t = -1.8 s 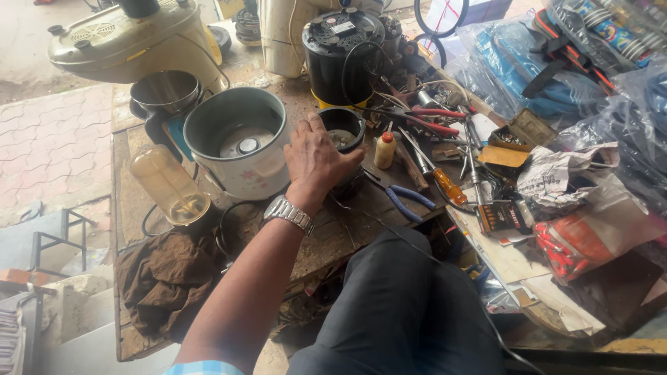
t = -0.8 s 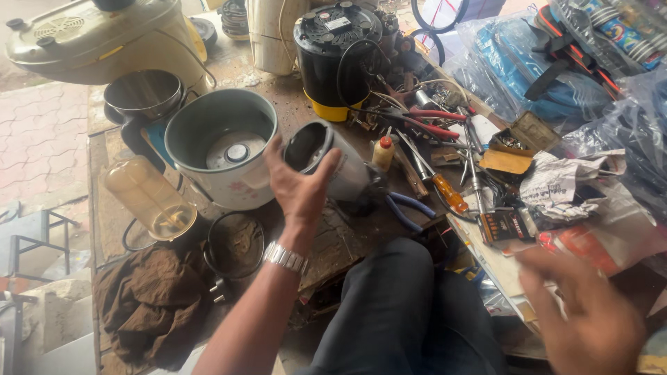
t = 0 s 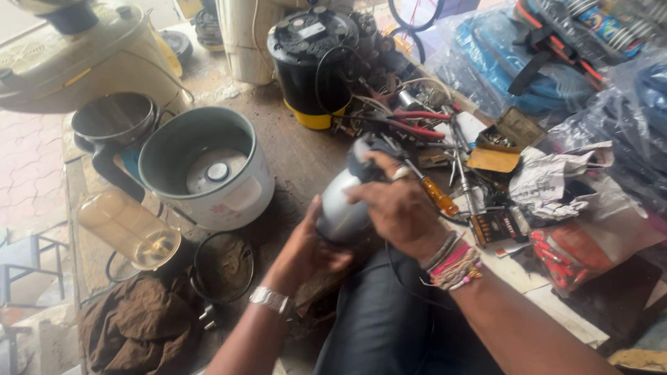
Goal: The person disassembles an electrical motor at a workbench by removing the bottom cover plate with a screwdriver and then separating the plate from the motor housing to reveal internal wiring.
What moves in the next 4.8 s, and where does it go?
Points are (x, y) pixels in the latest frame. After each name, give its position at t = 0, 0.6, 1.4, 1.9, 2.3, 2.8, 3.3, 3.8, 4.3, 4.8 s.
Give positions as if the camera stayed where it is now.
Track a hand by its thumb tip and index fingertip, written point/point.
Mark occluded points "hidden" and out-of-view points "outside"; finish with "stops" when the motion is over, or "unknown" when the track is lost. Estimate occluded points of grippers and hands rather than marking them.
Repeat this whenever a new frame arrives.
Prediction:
small grey and black blender motor base: (354, 194) (337, 195) (344, 195) stops
orange-handled screwdriver: (425, 181) (405, 175) (458, 82) (385, 100) (382, 97) (380, 108) (385, 106) (383, 104) (384, 100) (379, 105)
left hand: (315, 201)/(335, 231) (351, 231)/(328, 189) (371, 202)/(363, 157) (371, 200)/(364, 162) (371, 201)/(367, 162) stops
right hand: (366, 200)/(344, 195) (404, 192)/(400, 183) (462, 66)/(487, 46) (383, 66)/(404, 32) (361, 66)/(382, 17) (380, 6)/(376, 44) outside/(390, 51) (383, 7)/(380, 22) outside/(378, 26) (371, 2)/(366, 16)

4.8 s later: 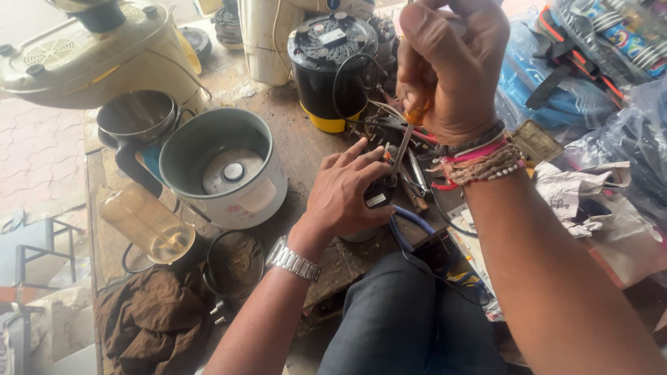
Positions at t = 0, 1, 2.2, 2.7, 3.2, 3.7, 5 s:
small grey and black blender motor base: (363, 200) (366, 200) (375, 210) stops
orange-handled screwdriver: (414, 117) (418, 102) (413, 110) (418, 109) (417, 108) (417, 110) (418, 105)
left hand: (389, 213)/(389, 171) (398, 207)/(391, 170) (416, 156)/(405, 156) (420, 154)/(406, 149) (424, 157)/(417, 146) (423, 156)/(422, 135) (402, 213)/(407, 140)
right hand: (421, 15)/(412, 29) (429, 69)/(417, 51) (397, 78)/(407, 73) (412, 70)/(431, 58) (402, 91)/(404, 79) (383, 95)/(396, 55) (414, 79)/(394, 30)

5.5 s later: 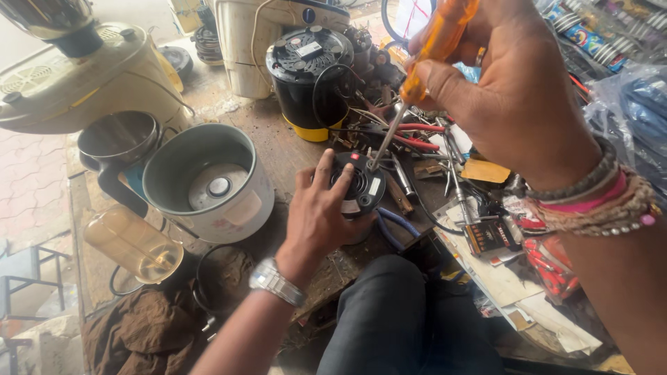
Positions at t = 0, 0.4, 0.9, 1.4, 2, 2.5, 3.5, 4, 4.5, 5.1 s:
orange-handled screwdriver: (410, 94) (396, 120) (372, 140) (378, 138) (378, 138) (376, 136) (383, 126) (377, 133) (375, 136) (383, 131)
right hand: (422, 68)/(435, 15) (402, 99)/(406, 21) (358, 129)/(347, 85) (368, 121)/(371, 103) (373, 37)/(376, 82) (368, 45)/(370, 81) (375, 56)/(385, 112) (372, 37)/(352, 74) (352, 49)/(347, 84) (374, 115)/(379, 86)

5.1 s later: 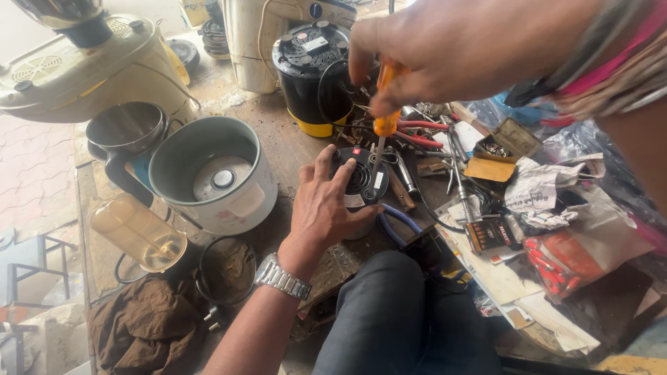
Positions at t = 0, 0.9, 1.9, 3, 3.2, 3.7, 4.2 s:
right hand: (376, 109)/(381, 82) (374, 110)/(371, 95) (370, 85)/(398, 76) (366, 83)/(352, 70) (382, 91)/(378, 66) (378, 90)/(374, 71) (364, 90)/(363, 70)

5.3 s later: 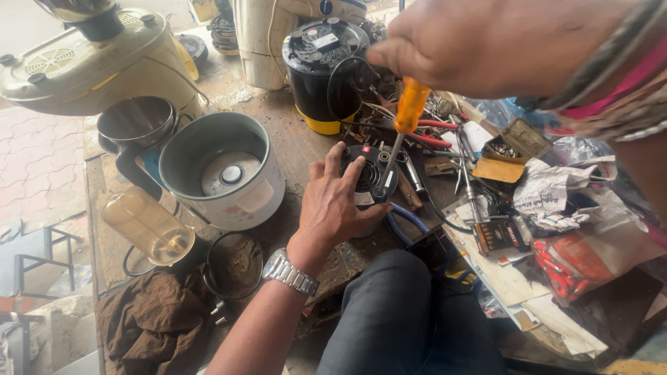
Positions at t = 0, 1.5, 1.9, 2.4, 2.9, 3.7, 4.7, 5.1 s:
orange-handled screwdriver: (405, 122) (416, 115) (406, 117) (404, 119) (402, 116) (411, 117) (391, 133) (395, 143)
left hand: (386, 210)/(362, 159) (388, 211)/(364, 160) (387, 212)/(363, 160) (379, 217)/(358, 159) (350, 222)/(351, 172) (393, 211)/(362, 185) (381, 210)/(378, 189) (381, 211)/(376, 190)
right hand: (392, 72)/(407, 70) (403, 75)/(398, 65) (394, 83)/(400, 70) (405, 69)/(416, 63) (407, 95)/(391, 44) (413, 86)/(401, 26) (375, 82)/(366, 77) (382, 60)/(365, 89)

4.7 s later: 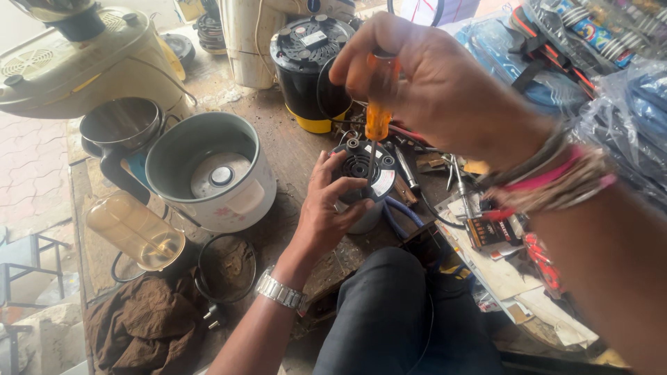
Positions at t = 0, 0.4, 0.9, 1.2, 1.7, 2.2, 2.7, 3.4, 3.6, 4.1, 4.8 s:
orange-handled screwdriver: (376, 128) (381, 139) (381, 129) (388, 138) (386, 129) (380, 129) (386, 126) (381, 133) (376, 122) (370, 124) (385, 125)
right hand: (358, 76)/(349, 72) (364, 54)/(349, 84) (382, 44)/(375, 83) (371, 42)/(391, 92) (367, 26)/(367, 76) (396, 96)/(388, 85) (375, 100)/(385, 91) (370, 40)/(364, 81) (360, 28)/(350, 73) (351, 30)/(337, 70) (358, 90)/(389, 88)

